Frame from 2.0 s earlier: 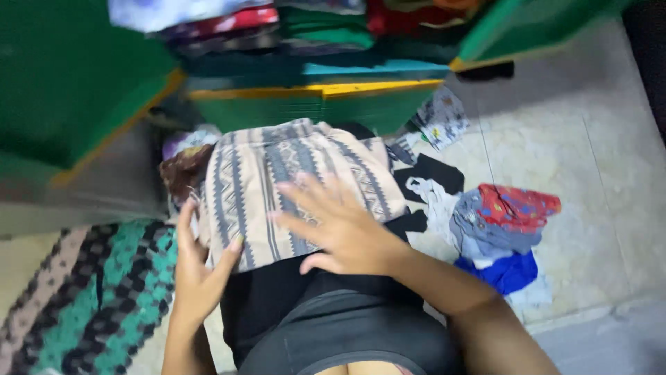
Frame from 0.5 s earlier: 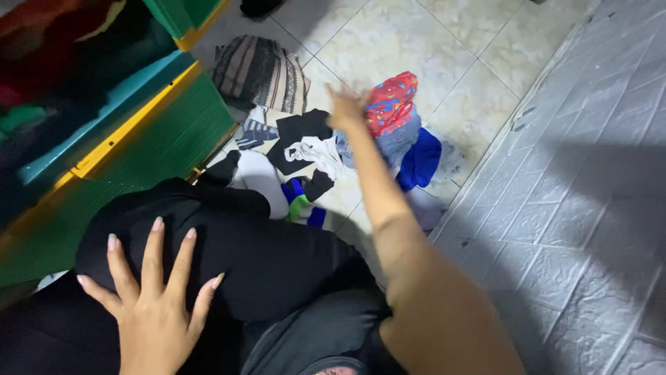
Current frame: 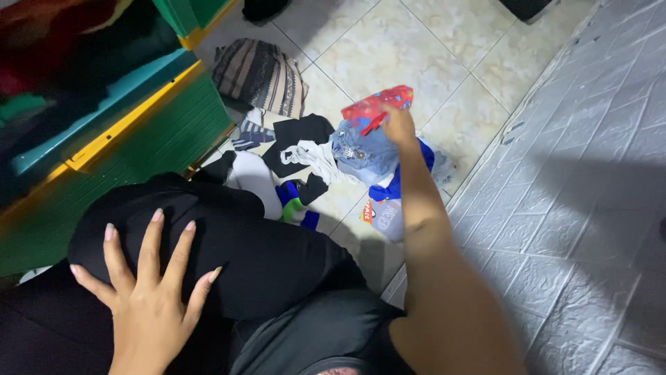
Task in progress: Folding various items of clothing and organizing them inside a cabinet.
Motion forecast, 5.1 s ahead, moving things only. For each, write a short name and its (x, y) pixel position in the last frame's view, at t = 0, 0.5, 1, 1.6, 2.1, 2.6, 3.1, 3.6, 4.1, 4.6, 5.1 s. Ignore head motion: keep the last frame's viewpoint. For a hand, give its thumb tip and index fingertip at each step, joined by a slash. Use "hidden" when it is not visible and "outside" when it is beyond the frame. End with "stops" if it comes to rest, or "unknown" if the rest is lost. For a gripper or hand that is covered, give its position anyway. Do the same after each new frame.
red Spider-Man garment: (377, 106) (279, 133) (128, 297) (103, 313) (44, 360) (79, 350) (100, 328) outside (47, 371) (98, 323) (128, 310)
left hand: (213, 275)/(190, 229) (228, 293)/(199, 247) (161, 358)/(75, 321) outside/(125, 307) outside outside outside outside outside outside (137, 350)/(56, 317)
right hand: (383, 124)/(380, 106) (319, 132)/(315, 124) (144, 324)/(114, 272) outside/(70, 327) (135, 252)/(106, 197) (137, 219)/(122, 191) (205, 141)/(211, 127) (124, 251)/(113, 249) (100, 286)/(49, 239) (213, 233)/(207, 231) (192, 266)/(173, 251)

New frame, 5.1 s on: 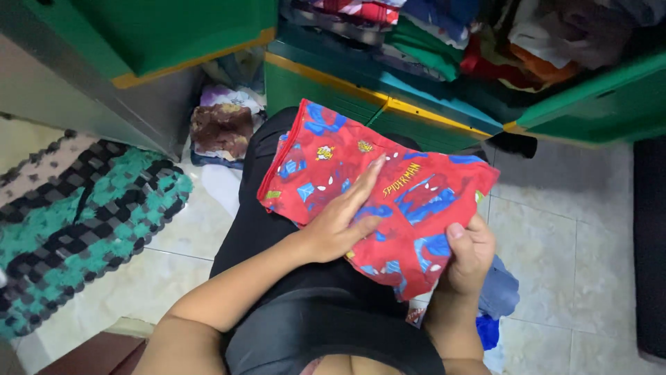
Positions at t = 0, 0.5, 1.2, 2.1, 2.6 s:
red Spider-Man garment: (377, 196) (300, 167) (320, 168) (287, 160) (280, 175)
left hand: (378, 222)/(372, 161) (295, 239)/(298, 195) (221, 185)/(269, 153) (258, 182)/(253, 143) (240, 198)/(251, 171)
right hand: (451, 224)/(440, 203) (304, 181)/(298, 137) (307, 243)/(302, 190) (321, 243)/(330, 233) (354, 230)/(360, 232)

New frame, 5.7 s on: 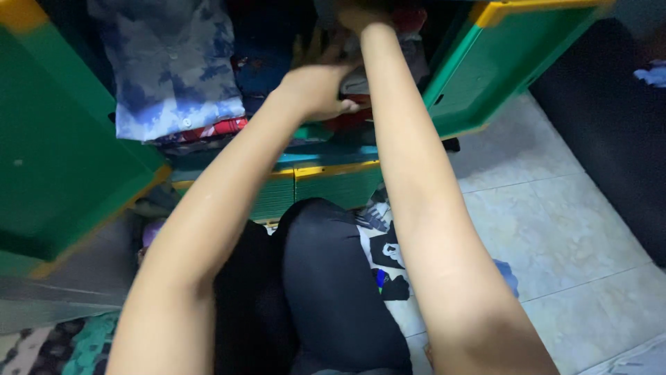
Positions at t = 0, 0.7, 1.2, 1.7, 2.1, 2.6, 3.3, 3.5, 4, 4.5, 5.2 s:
faded blue denim shorts: (506, 277) (506, 277) (506, 277) (494, 280) (489, 281) (491, 273) (474, 272) (474, 272) (473, 271) (503, 238) (280, 288)
left hand: (352, 109)/(356, 59) (312, 150)/(322, 91) (328, 194)/(336, 140) (407, 260)/(432, 239) (393, 259)/(410, 235) (383, 259)/(393, 233) (377, 258)/(384, 233) (377, 257)/(383, 232) (373, 256)/(379, 232) (401, 262)/(405, 230) (213, 283)/(225, 246)

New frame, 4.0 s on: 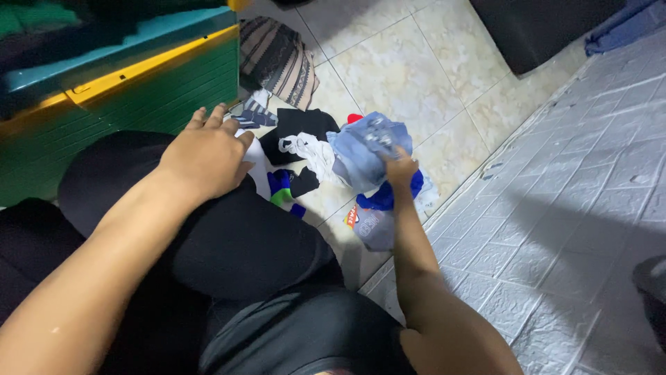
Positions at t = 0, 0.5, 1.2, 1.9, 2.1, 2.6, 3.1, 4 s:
faded blue denim shorts: (375, 145) (374, 101) outside outside outside outside outside outside
left hand: (246, 169)/(246, 135) (270, 169)/(266, 125) outside outside outside outside outside outside
right hand: (383, 153)/(393, 146) (426, 100)/(425, 73) (349, 127)/(298, 72) (257, 168)/(255, 122) (245, 160)/(242, 119) (272, 146)/(277, 116) (287, 132)/(288, 107) (233, 129)/(232, 101)

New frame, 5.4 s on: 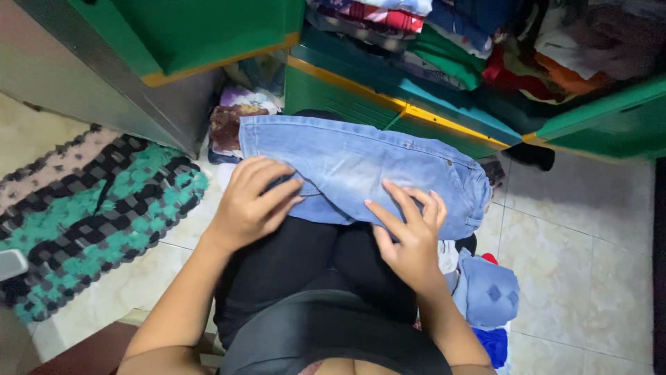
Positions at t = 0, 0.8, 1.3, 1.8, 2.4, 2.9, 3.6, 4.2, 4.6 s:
faded blue denim shorts: (364, 172) (367, 183) (326, 186) (394, 208) (393, 208) (437, 207) (481, 233) (507, 253) (541, 190)
left hand: (296, 199)/(297, 182) (271, 183)/(239, 113) (196, 184)/(148, 86) (447, 266)/(463, 184) (402, 243)/(427, 206) (424, 232)/(431, 152) (589, 131)/(625, 87) (622, 51)/(636, 31) (591, 67)/outside
right hand: (372, 230)/(368, 205) (326, 225)/(366, 168) (334, 253)/(352, 194) (472, 248)/(467, 219) (423, 247)/(465, 211) (492, 225)/(513, 186) (537, 247)/(548, 221) (571, 263)/(561, 226) (609, 182)/(622, 147)

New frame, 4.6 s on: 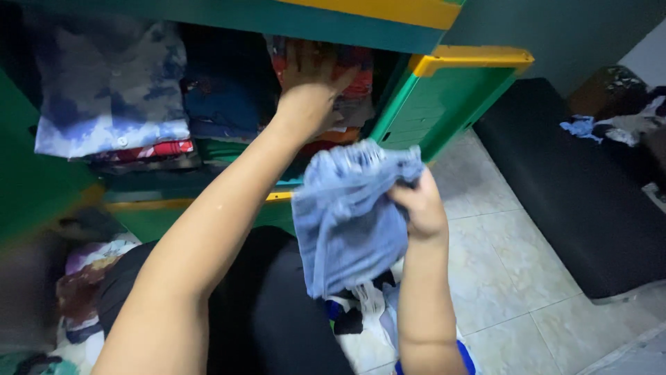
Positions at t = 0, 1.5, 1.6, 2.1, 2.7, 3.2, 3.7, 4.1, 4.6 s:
faded blue denim shorts: (352, 214) (328, 70) (327, 72) (324, 65) (341, 72) (328, 52) (335, 68) hidden hidden
left hand: (340, 106)/(356, 64) (331, 117)/(331, 91) (337, 120)/(332, 99) (330, 124)/(341, 79) (315, 115)/(323, 95) (293, 132)/(320, 92) (303, 123)/(297, 62) (320, 186)/(332, 126) (349, 255)/(372, 230)
right hand: (385, 185)/(381, 155) (355, 12)/outside (361, 42)/(365, 30) (356, 41)/(361, 30) (280, 44)/(303, 34) (318, 17)/(326, 5) (323, 71)/(336, 50) (450, 257)/(453, 245) (402, 317)/(425, 299)

